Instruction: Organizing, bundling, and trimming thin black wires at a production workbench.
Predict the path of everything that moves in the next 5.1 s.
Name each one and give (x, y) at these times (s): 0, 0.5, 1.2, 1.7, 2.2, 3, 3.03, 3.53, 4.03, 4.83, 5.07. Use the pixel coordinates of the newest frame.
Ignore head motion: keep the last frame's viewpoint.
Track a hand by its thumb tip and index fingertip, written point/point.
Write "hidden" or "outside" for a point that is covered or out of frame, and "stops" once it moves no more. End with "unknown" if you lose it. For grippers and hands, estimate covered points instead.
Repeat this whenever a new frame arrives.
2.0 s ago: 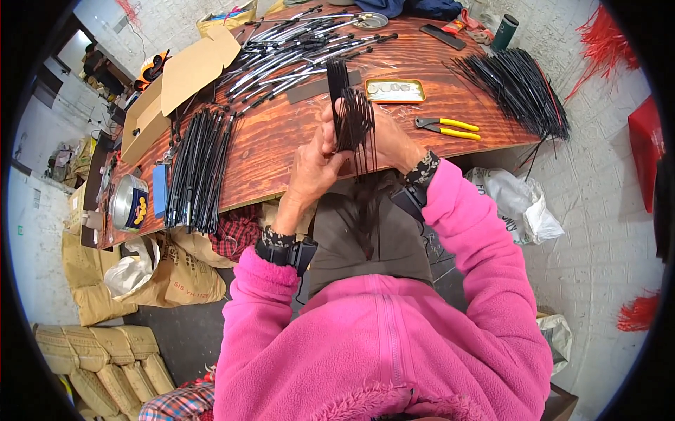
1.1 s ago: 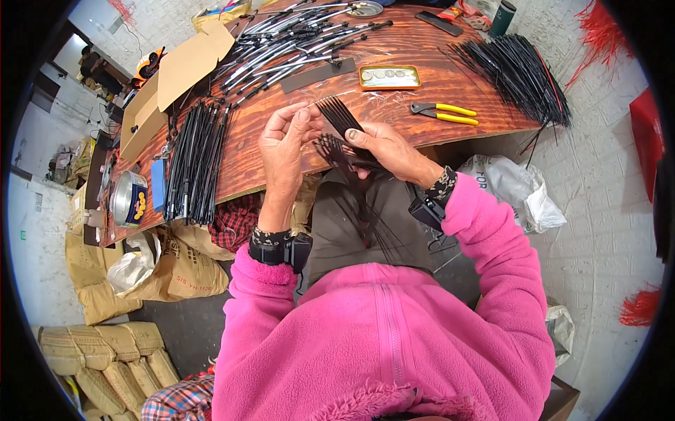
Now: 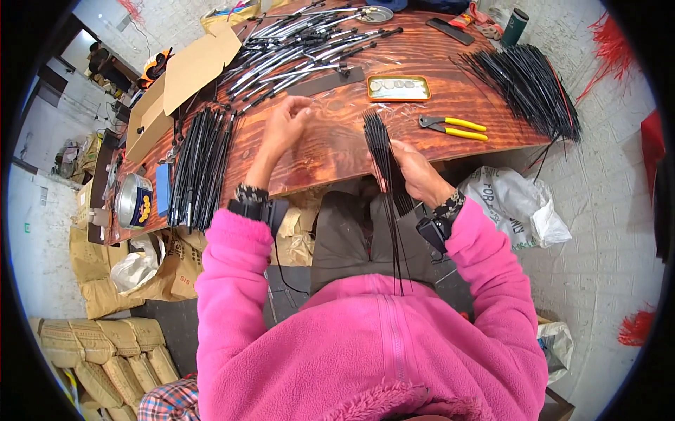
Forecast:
bundle of thin black umbrella ribs: (387, 166) (404, 161) (419, 163) (417, 165) (403, 169) (360, 219) (358, 220) (336, 238) (325, 240) (317, 251) (311, 253)
metal shaft with black cap: hidden hidden (306, 141) (313, 156) (305, 168) (314, 226) (314, 227) (306, 231) (301, 230) (290, 233) (286, 234)
thin silver tie wire: hidden hidden hidden hidden hidden (310, 175) (309, 178) (292, 195) (291, 193) (278, 207) (272, 213)
left hand: (308, 109)/(307, 101) (322, 76)/(326, 65) (338, 157)/(353, 148) (253, 122)/(244, 122) (261, 110)/(260, 102) (300, 188)/(296, 170) (298, 188)/(295, 171) (283, 199)/(277, 180) (279, 203)/(274, 184) (269, 215)/(263, 195) (264, 219)/(259, 199)
right hand: (381, 141)/(370, 156) (401, 142)/(389, 151) (415, 140)/(400, 148) (413, 146)/(398, 153) (396, 146)/(381, 157) (348, 189)/(340, 202) (347, 192)/(339, 203) (324, 212)/(317, 219) (315, 214)/(310, 224) (307, 226)/(301, 236) (303, 230)/(299, 240)

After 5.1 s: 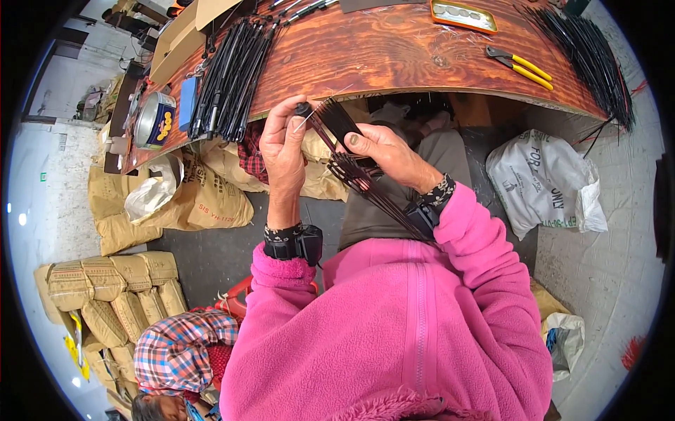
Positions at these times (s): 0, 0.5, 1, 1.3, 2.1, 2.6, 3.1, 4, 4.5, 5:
bundle of thin black umbrella ribs: (354, 166) (348, 167) (346, 167) (343, 166) (340, 165) (335, 171) (329, 172) (327, 166) (333, 150) (334, 147)
metal shaft with black cap: (326, 140) (320, 141) (321, 138) (320, 139) (319, 136) (315, 139) (312, 143) (311, 139) (317, 132) (323, 125)
left hand: (302, 118)/(299, 97) (301, 123)/(294, 102) (301, 121)/(296, 100) (305, 127)/(297, 101) (308, 122)/(299, 98) (307, 125)/(298, 103) (298, 125)/(297, 104) (303, 120)/(298, 99) (310, 106)/(308, 86) (312, 109)/(308, 91)
right hand: (349, 136)/(341, 151) (340, 138)/(333, 155) (339, 139)/(330, 154) (340, 136)/(330, 151) (338, 138)/(328, 153) (334, 143)/(324, 157) (327, 146)/(313, 157) (325, 140)/(311, 149) (328, 137)/(345, 146) (333, 136)/(347, 137)

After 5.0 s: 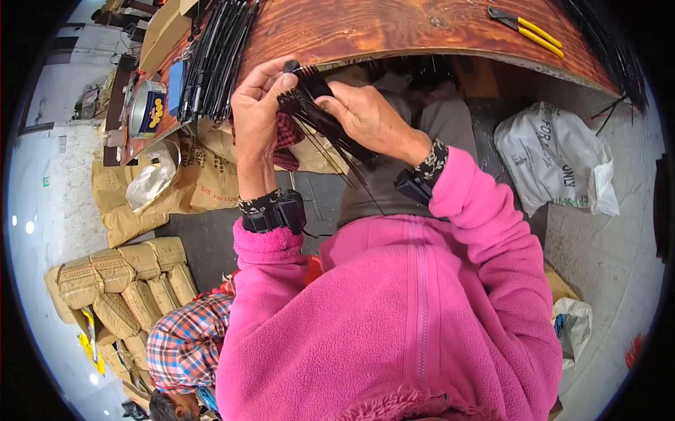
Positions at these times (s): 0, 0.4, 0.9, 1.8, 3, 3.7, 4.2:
bundle of thin black umbrella ribs: (321, 116) (321, 119) (329, 131) (345, 136) (335, 130) (330, 126) (330, 125)
metal shaft with black cap: (307, 93) (308, 96) (311, 108) (328, 118) (320, 107) stops
thin silver tie wire: hidden (314, 71) (321, 76) (331, 84) (320, 76) (316, 70) (315, 73)
left hand: (293, 77)/(289, 58) (293, 83)/(293, 63) (298, 101)/(302, 74) (308, 110)/(313, 79) (309, 94)/(304, 68) stops
right hand: (318, 104)/(335, 104) (321, 102)/(328, 107) (325, 113)/(347, 123) (342, 127)/(358, 128) (329, 118)/(345, 120) (331, 107)/(342, 110) (337, 105)/(342, 100)

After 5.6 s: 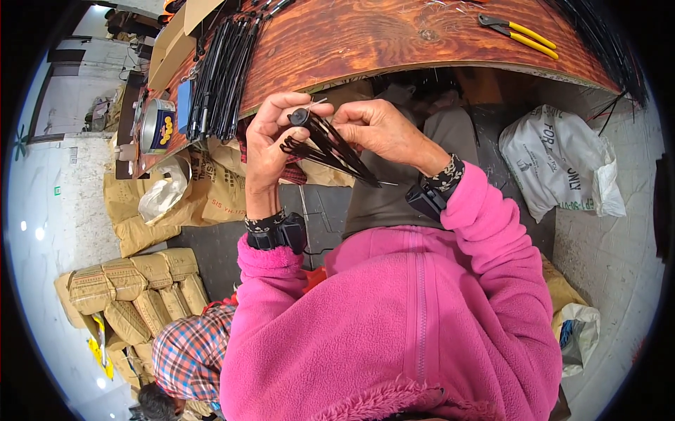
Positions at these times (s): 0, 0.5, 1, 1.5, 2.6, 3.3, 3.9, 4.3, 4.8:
bundle of thin black umbrella ribs: (331, 147) (330, 138) (330, 143) (335, 152) (339, 150) (343, 141) (355, 140) (360, 141) (364, 147)
metal shaft with black cap: (316, 132) (314, 120) (310, 118) (316, 123) (317, 127) (328, 119) (345, 112) (350, 116) (359, 121)
thin silver tie wire: (316, 103) (314, 106) (312, 109) (317, 114) (322, 115) (332, 104) (348, 94) (360, 99) (378, 111)
left hand: (308, 130)/(304, 96) (285, 113)/(289, 88) (301, 106)/(301, 81) (306, 115)/(317, 89) (321, 119)/(325, 96) (331, 105)/(334, 92) (351, 103)/(349, 89) (358, 106)/(360, 93) (366, 115)/(371, 94)
right hand: (334, 130)/(334, 135) (333, 122)/(333, 127) (331, 122)/(333, 121) (335, 129)/(333, 131) (343, 122)/(343, 118) (368, 122)/(360, 112) (372, 109)/(357, 83) (378, 103)/(369, 88) (518, 46)/(522, 34)

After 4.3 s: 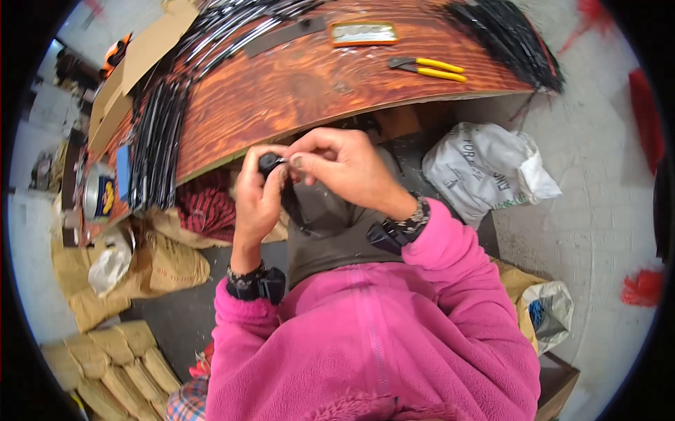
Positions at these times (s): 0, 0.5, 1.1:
thin silver tie wire: (285, 160) (303, 168) (297, 169)
left hand: (284, 166)/(285, 153) (292, 173)/(295, 153) (292, 178)/(293, 160)
right hand: (301, 161)/(292, 148) (428, 79)/(431, 67) (423, 81)/(436, 77)

